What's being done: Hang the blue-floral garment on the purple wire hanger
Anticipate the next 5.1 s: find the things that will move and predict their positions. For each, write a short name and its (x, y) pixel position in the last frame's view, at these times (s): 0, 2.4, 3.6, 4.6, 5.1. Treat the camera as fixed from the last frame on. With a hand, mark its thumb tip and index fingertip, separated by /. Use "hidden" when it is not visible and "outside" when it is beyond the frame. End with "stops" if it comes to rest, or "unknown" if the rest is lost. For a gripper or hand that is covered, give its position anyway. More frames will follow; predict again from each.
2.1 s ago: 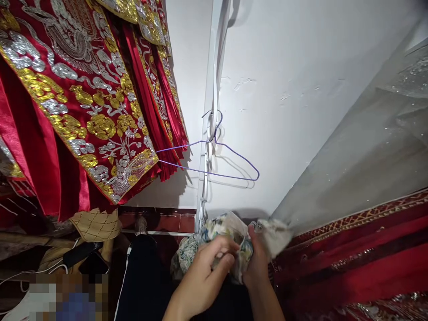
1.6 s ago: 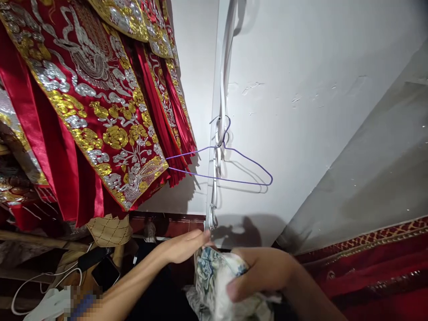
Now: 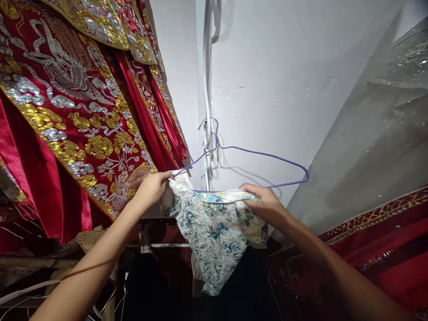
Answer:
blue-floral garment: (215, 232) (215, 263) (193, 217) (190, 216) (210, 212)
purple wire hanger: (231, 165) (191, 181) (204, 152) (203, 168) (203, 168)
left hand: (166, 179)/(174, 181) (200, 170)/(204, 159) (156, 224)/(169, 218) (184, 247)/(169, 239) (209, 260)/(211, 258)

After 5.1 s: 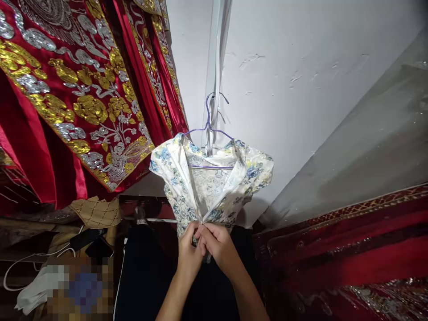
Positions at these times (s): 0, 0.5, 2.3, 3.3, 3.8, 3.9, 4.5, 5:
blue-floral garment: (209, 192) (203, 191) (198, 232) (204, 210) (200, 212) (210, 204) (217, 201) (216, 186)
purple wire hanger: (209, 147) (209, 147) (209, 147) (209, 147) (221, 143) (216, 143) (215, 135) (209, 131)
left hand: (203, 234)/(205, 232) (209, 232)/(208, 237) (232, 258)/(232, 257) (166, 196)/(157, 201) (167, 153)/(178, 145) (168, 153)/(179, 147) (178, 138)/(175, 147) (175, 139)/(175, 143)
right hand: (200, 226)/(198, 239) (219, 143)/(215, 153) (221, 219)/(207, 228) (232, 170)/(225, 173) (232, 181)/(220, 173) (252, 168)/(262, 139) unknown

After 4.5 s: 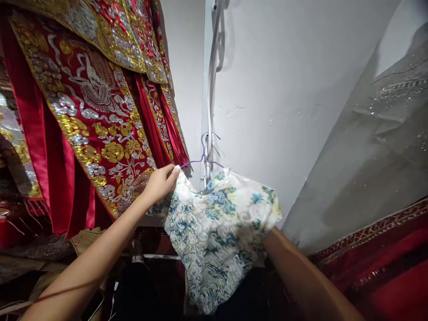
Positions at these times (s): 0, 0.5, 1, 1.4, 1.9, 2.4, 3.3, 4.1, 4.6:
blue-floral garment: (215, 230) (214, 215) (212, 218) (198, 279) (139, 269) (199, 220) (191, 229) (207, 215) (206, 222)
purple wire hanger: (209, 169) (205, 164) (189, 159) (181, 201) (171, 220) (224, 163) (208, 176) stops
left hand: (178, 170)/(176, 178) (176, 171)/(176, 174) (177, 166)/(174, 171) (201, 187)/(205, 186) (205, 176)/(210, 174) (155, 196)/(178, 197) (184, 265)/(180, 248) (202, 266)/(203, 266) (215, 277)/(214, 288)

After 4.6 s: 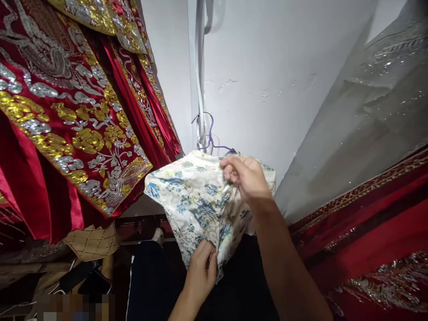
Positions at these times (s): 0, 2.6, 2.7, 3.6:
blue-floral garment: (204, 205) (224, 261) (220, 257) (193, 225)
left hand: (215, 253)/(216, 262) (213, 217)/(222, 207) (206, 213)/(213, 221) (163, 223)/(154, 228)
right hand: (223, 160)/(219, 171) (214, 235)/(215, 235) (209, 239)/(212, 244) (222, 190)/(212, 181)

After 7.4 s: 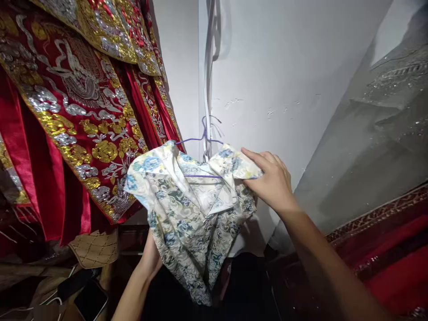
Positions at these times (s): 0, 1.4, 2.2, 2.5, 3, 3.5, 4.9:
blue-floral garment: (195, 218) (190, 226) (197, 217) (193, 217) (202, 223) (206, 210) (217, 262)
purple wire hanger: (203, 156) (203, 173) stops
left hand: (156, 222)/(176, 215) (162, 255)/(146, 249) (203, 271)/(205, 276) (200, 253)/(201, 257) (202, 179)/(205, 180) (137, 207)/(139, 215) (206, 256)/(192, 269)
right hand: (246, 175)/(243, 151) (217, 259)/(223, 274) (208, 228)/(206, 238) (213, 175)/(209, 186) (207, 185)/(206, 198) (214, 230)/(214, 249) (219, 233)/(217, 227)

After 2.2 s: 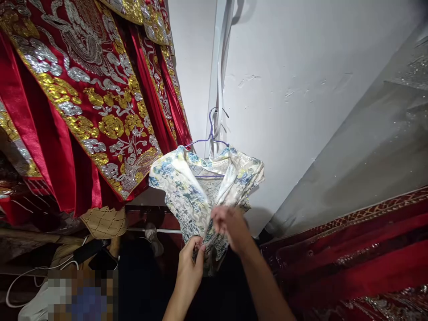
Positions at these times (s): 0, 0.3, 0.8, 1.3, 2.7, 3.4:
blue-floral garment: (202, 198) (199, 197) (210, 202) (212, 192) (221, 238) (208, 211)
purple wire hanger: (209, 155) (209, 155) (209, 155) (209, 155) (209, 155) (222, 156)
left hand: (206, 245)/(207, 250) (203, 231)/(204, 234) (213, 159)/(215, 161) (143, 185)/(146, 193) (210, 233)/(195, 244) (168, 186)/(172, 185)
right hand: (213, 208)/(211, 217) (224, 156)/(219, 167) (216, 166)/(215, 179) (219, 211)/(219, 227) (225, 213)/(223, 207) (235, 179)/(232, 179)

